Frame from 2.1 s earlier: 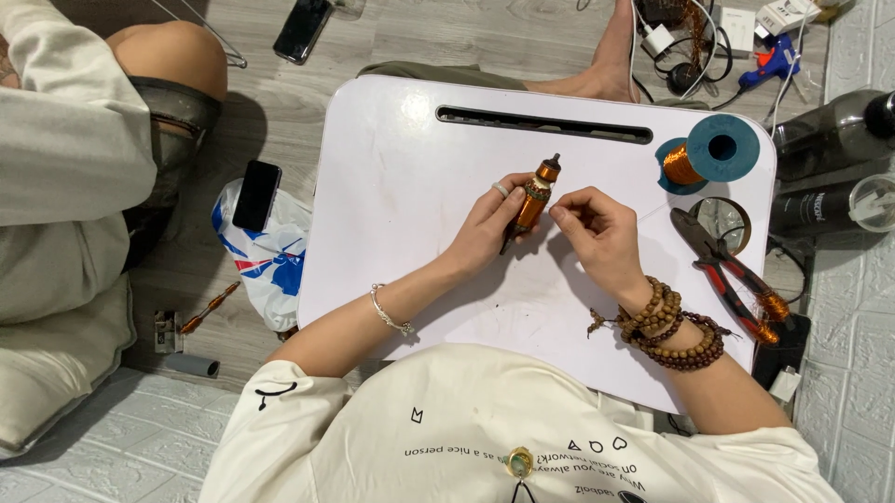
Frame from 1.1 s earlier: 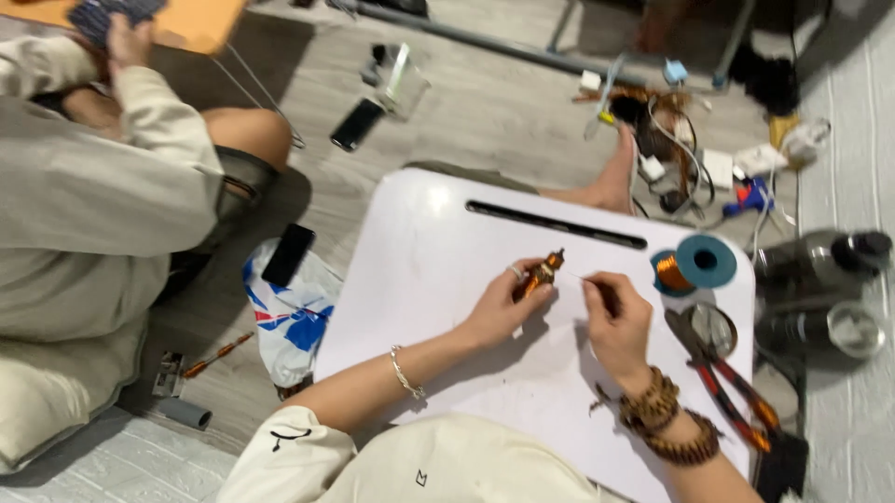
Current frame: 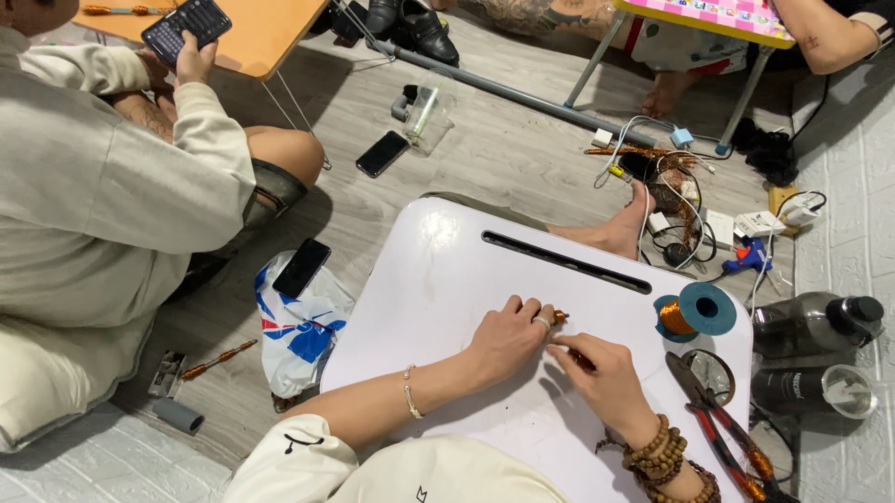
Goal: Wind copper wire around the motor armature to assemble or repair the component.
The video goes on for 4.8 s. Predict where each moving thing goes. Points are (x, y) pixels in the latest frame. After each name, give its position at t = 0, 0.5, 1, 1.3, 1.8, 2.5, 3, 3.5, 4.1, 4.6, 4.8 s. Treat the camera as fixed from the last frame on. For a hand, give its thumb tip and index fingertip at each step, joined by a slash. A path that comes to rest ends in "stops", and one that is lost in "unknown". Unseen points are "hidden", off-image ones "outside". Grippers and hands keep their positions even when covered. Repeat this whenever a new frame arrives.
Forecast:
copper-wound motor armature: (551, 320) (533, 324) (537, 328) (547, 332) (535, 322) (536, 325) (533, 324) (534, 327) (545, 329) (548, 331) (534, 330)
left hand: (546, 330)/(540, 312) (563, 332)/(557, 332) (537, 302)/(535, 306) (526, 321)/(538, 326) (553, 335)/(547, 335) (555, 336)/(552, 331) (551, 328)/(547, 331) (536, 300)/(533, 306) (552, 324)/(555, 323) (554, 330)/(553, 327) (542, 316)/(540, 313)
right hand: (550, 357)/(550, 343) (573, 339)/(564, 332) (592, 331)/(579, 334) (580, 340)/(591, 308) (577, 337)/(565, 320) (566, 333)/(558, 332) (562, 333)/(558, 333) (569, 340)/(566, 340) (571, 332)/(570, 330) (563, 341)/(563, 339) (579, 340)/(577, 340)

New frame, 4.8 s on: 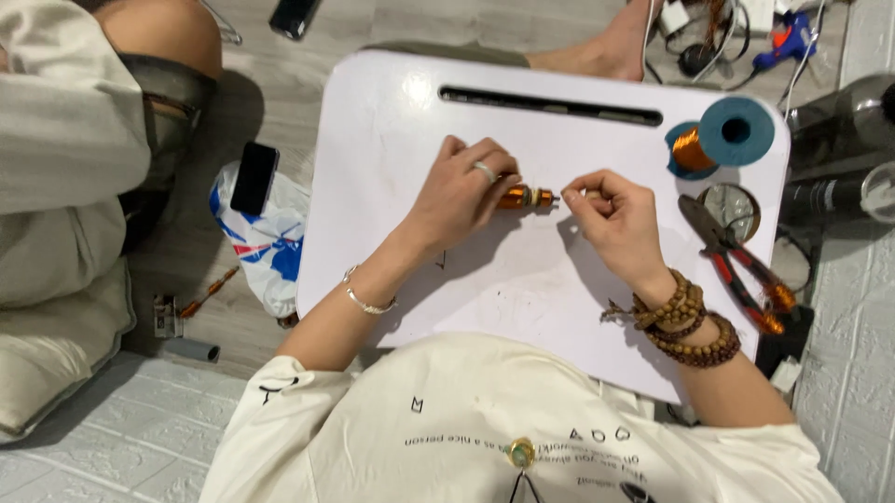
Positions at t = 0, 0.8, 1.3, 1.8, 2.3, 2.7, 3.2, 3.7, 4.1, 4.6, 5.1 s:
copper-wound motor armature: (513, 197) (520, 185) (521, 182) (521, 182) (519, 182) (517, 183) (525, 185) (526, 185) (528, 190) (532, 198) (533, 201)
thin copper wire strand: (564, 193) (543, 199) (538, 188) (538, 184) (536, 186) (554, 189) (556, 184) (557, 185) (557, 187) (561, 193) (561, 203)
left hand: (520, 177)/(517, 174) (535, 194)/(526, 165) (533, 197)/(531, 155) (533, 198)/(528, 155) (531, 200)/(527, 157) (529, 200)/(527, 155) (526, 196)/(531, 156) (527, 198)/(533, 157) (528, 202)/(536, 161) (531, 209)/(541, 171) (533, 211)/(543, 175)
right hand: (569, 196)/(567, 196) (550, 208)/(542, 198) (545, 209)/(536, 188) (545, 208)/(537, 185) (541, 210)/(535, 187) (565, 190)/(559, 190) (568, 185)/(563, 186) (567, 186)/(564, 187) (565, 186)/(562, 188) (563, 194)/(561, 193) (564, 204)/(563, 205)

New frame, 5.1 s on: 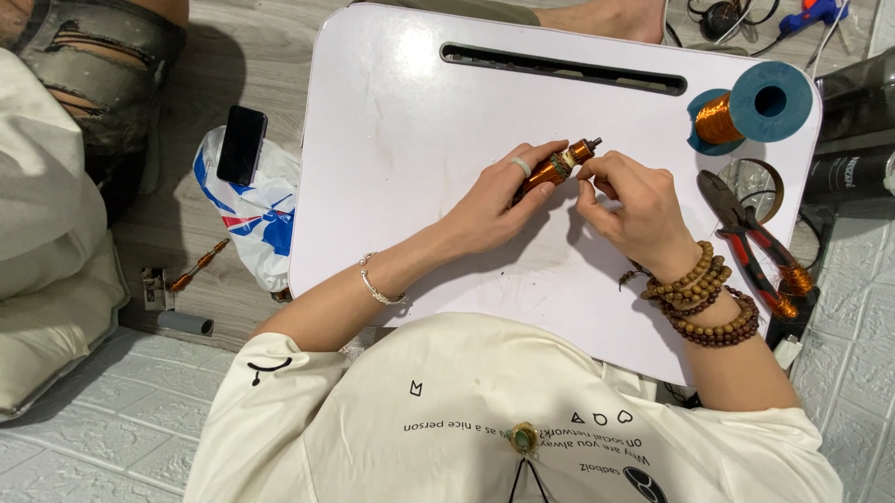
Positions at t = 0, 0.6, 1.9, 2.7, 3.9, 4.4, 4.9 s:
copper-wound motor armature: (548, 173) (550, 179) (545, 174) (549, 179) (547, 176) (539, 165) (533, 163)
thin copper wire strand: (578, 176) (572, 181) (571, 174) (571, 179) (568, 180) (566, 170) (547, 182)
right hand: (581, 177)/(580, 178) (573, 184)/(573, 182) (578, 176)/(576, 175) (574, 182)/(574, 183) (576, 180)/(574, 178) (573, 174)/(571, 175) (549, 188)/(545, 183)

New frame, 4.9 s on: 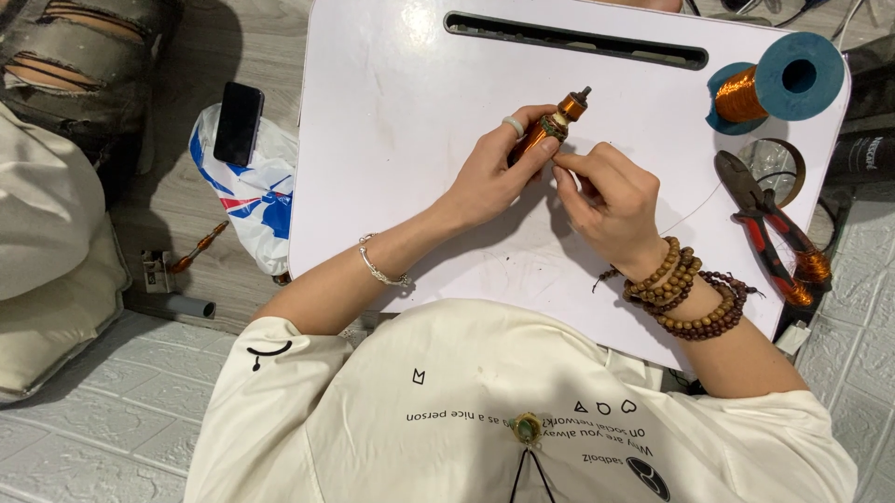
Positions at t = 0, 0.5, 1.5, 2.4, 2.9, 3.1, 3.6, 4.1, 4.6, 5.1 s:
thin copper wire strand: (555, 159) (563, 150) (564, 144) (566, 145) (568, 147) stops
left hand: (550, 146)/(561, 116) (539, 132)/(563, 115) (535, 122)/(566, 117) (533, 116)/(568, 112) (534, 121)/(558, 118) (540, 126)/(553, 120) (541, 123)/(546, 125) (560, 164)/(554, 135) (552, 151)/(553, 127) (552, 145)/(560, 138)
right hand: (558, 165)/(554, 161) (574, 147)/(564, 150) (577, 147)/(567, 150) (574, 146)/(564, 152) (573, 148)/(565, 153) (578, 150)/(569, 152) (571, 152)/(566, 153) (578, 155)/(573, 157) (579, 148)/(574, 152) (579, 147)/(574, 152)

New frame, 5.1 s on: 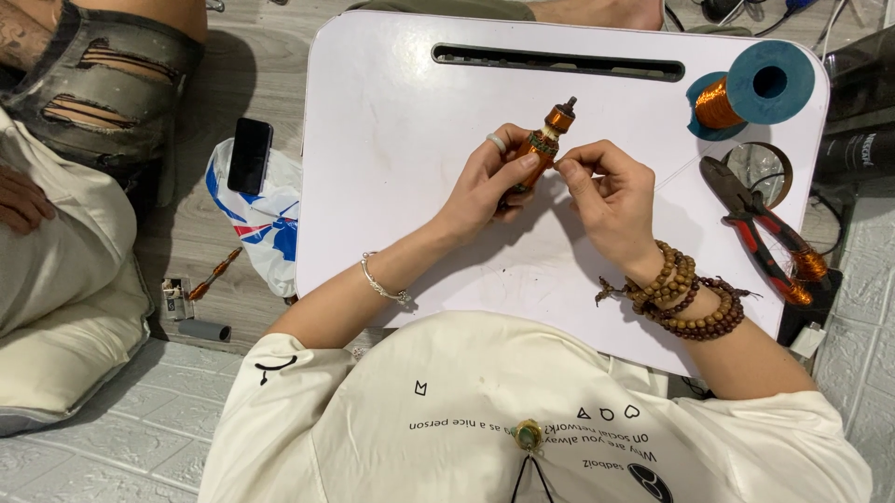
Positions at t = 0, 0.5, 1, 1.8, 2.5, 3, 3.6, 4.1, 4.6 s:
copper-wound motor armature: (534, 156) (532, 162) (526, 162) (526, 163) (531, 159) (528, 163) (523, 144) (510, 126) (505, 116)
thin copper wire strand: (555, 163) (555, 163) (553, 163) (554, 159) (558, 154) (556, 158) (554, 157) (540, 181) (544, 172)
left hand: (536, 158)/(546, 151) (521, 146)/(549, 149) (513, 136)/(553, 157) (512, 140)/(553, 147) (517, 141)/(557, 155) (514, 138)/(556, 148) (514, 141)/(534, 115) (517, 137)/(517, 96) (514, 132)/(508, 82)
right hand: (564, 158)/(560, 163) (565, 158)/(562, 162) (558, 160)/(557, 163) (561, 154)/(564, 158) (563, 150)/(565, 155) (562, 156)/(565, 160) (565, 158)/(568, 163) (544, 183)/(547, 186) (551, 185)/(556, 187)

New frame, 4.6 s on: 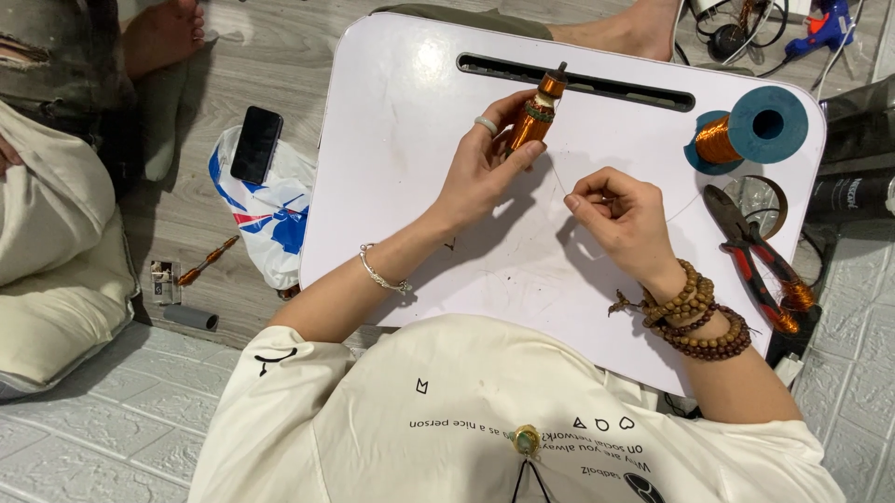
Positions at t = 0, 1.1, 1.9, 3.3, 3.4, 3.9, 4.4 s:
copper-wound motor armature: (531, 127) (519, 127) (596, 79) (721, 59) (731, 60) (706, 45) (699, 56)
thin copper wire strand: (561, 186) (567, 175) (612, 105) (751, 85) (758, 81) (747, 43) (742, 47)
left hand: (540, 144)/(536, 95) (512, 124)/(524, 89) (591, 84)/(619, 23) (711, 92)/outside (716, 87)/outside (697, 27)/outside (684, 30)/outside
right hand: (568, 199)/(572, 202) (582, 193)/(589, 202) (619, 106)/(618, 107) (776, 85)/(779, 94) (778, 78)/(791, 94) (765, 37)/(762, 44) (757, 42)/(755, 52)

